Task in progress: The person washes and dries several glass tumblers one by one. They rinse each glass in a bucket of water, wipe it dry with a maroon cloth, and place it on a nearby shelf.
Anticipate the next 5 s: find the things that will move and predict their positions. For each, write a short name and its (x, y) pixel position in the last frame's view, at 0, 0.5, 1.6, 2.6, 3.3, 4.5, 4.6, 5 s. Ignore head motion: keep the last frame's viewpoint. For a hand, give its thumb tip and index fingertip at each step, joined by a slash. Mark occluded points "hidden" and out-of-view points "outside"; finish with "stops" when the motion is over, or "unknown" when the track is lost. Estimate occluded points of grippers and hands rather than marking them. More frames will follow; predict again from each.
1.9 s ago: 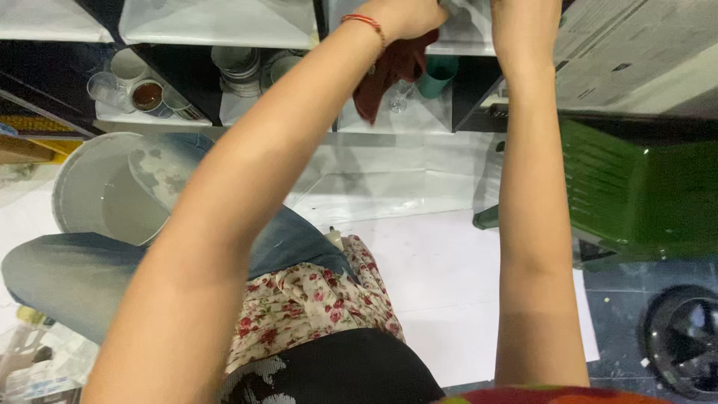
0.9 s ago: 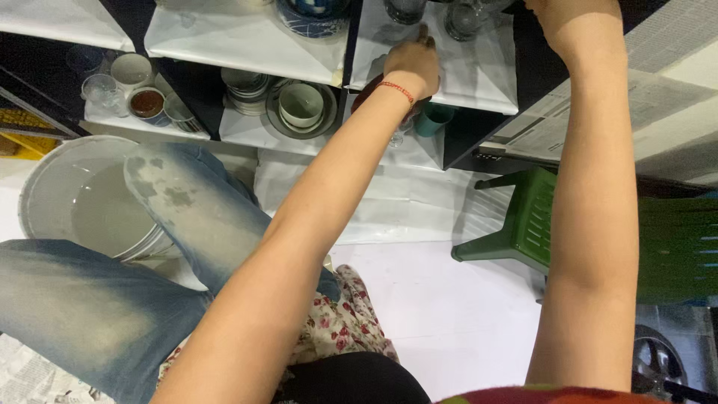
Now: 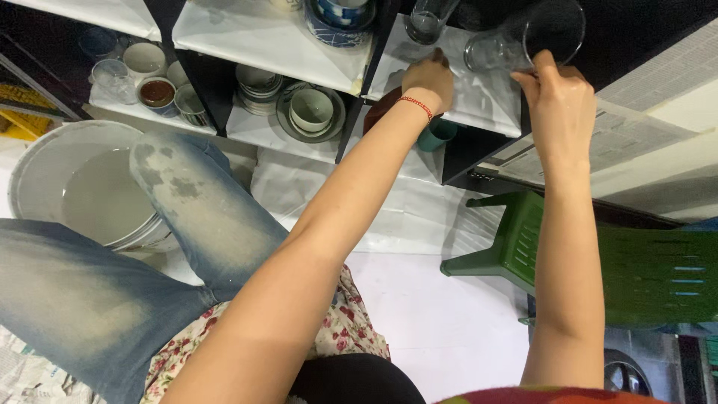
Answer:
tall clear glass tumbler: (522, 42) (520, 71) (400, 120) (394, 126) (390, 128) (385, 158) (360, 181) (147, 141)
maroon cloth: (381, 110) (378, 114) (355, 190) (355, 192) (354, 195) (338, 205) (292, 201) (184, 228)
left hand: (440, 91)/(438, 81) (455, 129)/(469, 58) (398, 171)/(397, 139) (395, 174)/(392, 145) (393, 175)/(391, 148) (374, 202)/(366, 158) (359, 217)/(340, 157) (165, 191)/(94, 145)
right hand: (520, 76)/(541, 71) (524, 105)/(551, 108) (446, 50)/(445, 31) (448, 54)/(453, 22) (464, 51)/(462, 36) (371, 202)/(441, 153) (322, 215)/(397, 170) (136, 179)/(157, 142)

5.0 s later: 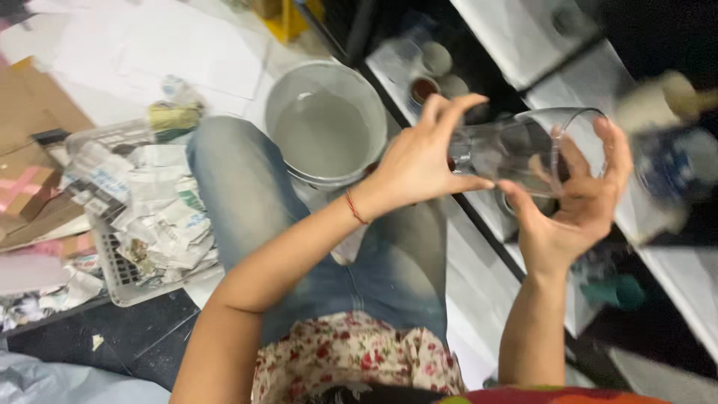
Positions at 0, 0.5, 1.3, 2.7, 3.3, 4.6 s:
tall clear glass tumbler: (527, 153) (386, 111) (305, 93) (302, 125) (302, 131) (310, 132)
maroon cloth: (376, 171) (490, 8) (433, 41) stops
left hand: (475, 185)/(469, 108) outside (287, 113)/(281, 112) (282, 106)/(300, 110) (273, 104)/(289, 105) (287, 111)/(300, 114)
right hand: (500, 179)/(560, 177) (379, 126)/(409, 122) (294, 99)/(311, 99) (301, 124)/(299, 127) (301, 138)/(304, 145) (310, 148)/(312, 144)

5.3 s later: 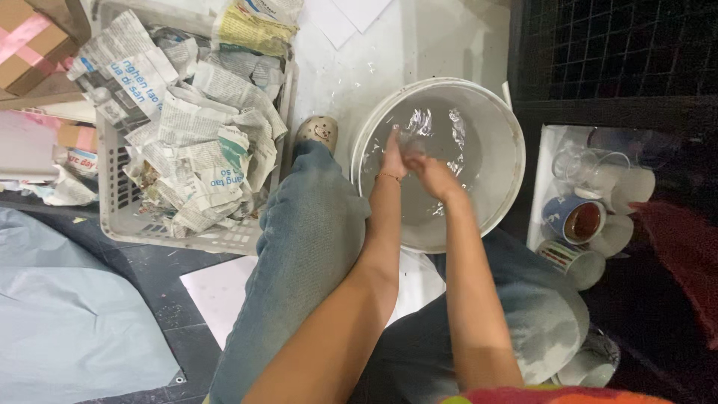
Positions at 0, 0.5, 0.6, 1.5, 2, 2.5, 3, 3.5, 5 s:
tall clear glass tumbler: (413, 153) (418, 157) (421, 151) hidden hidden hidden hidden hidden (433, 161)
left hand: (395, 122)/(410, 127) (408, 126)/(415, 132) (416, 130)/(419, 137) (417, 148)/(414, 152) (418, 151)/(418, 157) (424, 153)/(410, 136) (409, 128)/(409, 136) (431, 126)/(429, 131) (414, 128)/(399, 125)
right hand: (421, 173)/(406, 157) (427, 166)/(433, 141) (424, 164)/(427, 155) (437, 155)/(440, 147) (430, 155)/(432, 158) (441, 166)/(438, 155) (430, 153)/(438, 135) (433, 140)/(423, 146) (419, 177)/(430, 152)

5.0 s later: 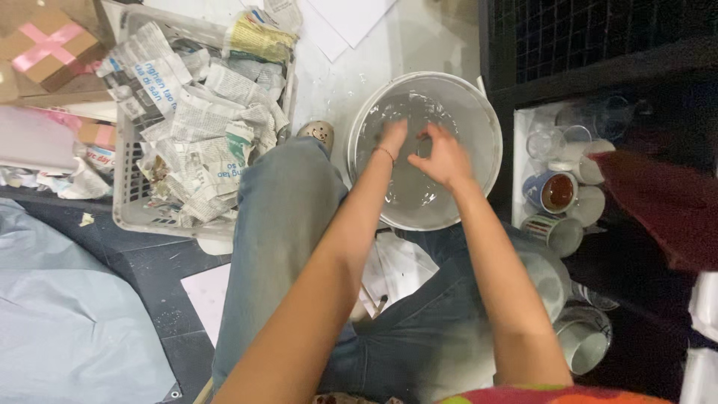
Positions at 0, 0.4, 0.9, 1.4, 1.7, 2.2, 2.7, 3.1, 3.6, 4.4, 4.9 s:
tall clear glass tumbler: (424, 144) (437, 164) (461, 170) (476, 172) (483, 161) (503, 175) (507, 173) (503, 173) (478, 154) (482, 107) (467, 110)
maroon cloth: (664, 202) (664, 202) (664, 202) (664, 202) (664, 202) (664, 202) (664, 202) (662, 173) (549, 203) (422, 165) (418, 164)
left hand: (408, 124)/(395, 123) (411, 152)/(414, 140) (406, 173)/(415, 138) (470, 207)/(477, 156) (487, 194)/(496, 131) (513, 200)/(534, 135) (522, 204)/(533, 139) (525, 199)/(531, 133) (488, 151)/(494, 133) (449, 167)/(461, 143) (431, 167)/(456, 148)
right hand: (411, 159)/(421, 137) (424, 182)/(436, 152) (445, 179)/(467, 147) (469, 184)/(500, 143) (485, 172)/(529, 131) (522, 191)/(577, 155) (611, 250)/(675, 235) outside outside/(655, 191) (475, 180)/(491, 141) (468, 190)/(478, 141)

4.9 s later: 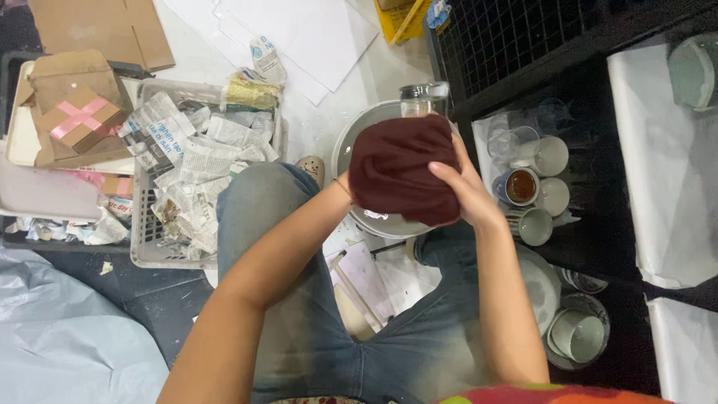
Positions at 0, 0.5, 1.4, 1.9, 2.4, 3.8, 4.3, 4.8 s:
tall clear glass tumbler: (424, 103) (401, 89) (435, 134) (437, 139) (419, 140) (408, 143) (387, 138) (391, 167)
maroon cloth: (404, 168) (409, 153) (430, 171) (429, 186) (420, 182) (410, 168) (399, 146) (400, 156)
left hand: (403, 155)/(424, 139) (417, 148)/(430, 120) (442, 159)/(441, 141) (429, 156)/(451, 147) (438, 158)/(435, 146) (407, 127)/(422, 123) (410, 124)/(399, 114) (392, 104)/(394, 91)
right hand: (434, 166)/(440, 129) (427, 168)/(460, 134) (414, 172)/(444, 147) (449, 197)/(423, 163) (407, 186)/(417, 151) (441, 194)/(406, 162) (381, 188)/(418, 137) (414, 197)/(407, 145)

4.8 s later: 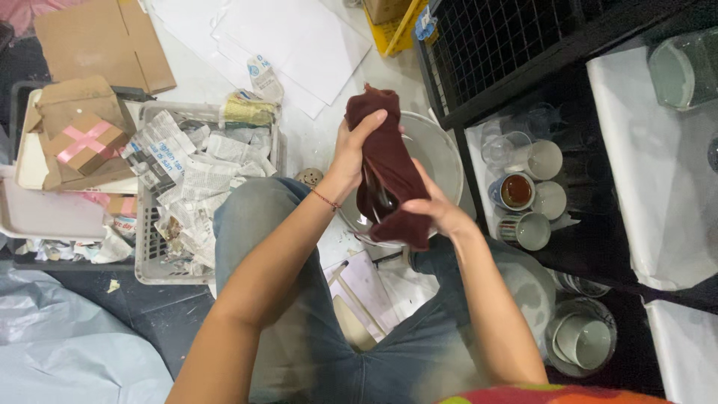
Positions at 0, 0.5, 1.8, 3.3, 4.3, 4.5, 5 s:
tall clear glass tumbler: (384, 177) (399, 161) (393, 185) (386, 152) (374, 146) (391, 167) (393, 164)
maroon cloth: (390, 168) (404, 173) (400, 179) (413, 176) (395, 165) (379, 143) (379, 147)
left hand: (382, 117)/(385, 103) (421, 145)/(407, 114) (370, 117)/(406, 112) (360, 117)/(373, 125) (345, 109)/(357, 115) (384, 125)/(383, 125) (382, 127)/(385, 129)
right hand: (407, 207)/(400, 156) (394, 199)/(400, 160) (441, 212)/(407, 180) (404, 209)/(404, 197) (432, 195)/(411, 164) (402, 202)/(381, 163) (383, 180)/(379, 148)

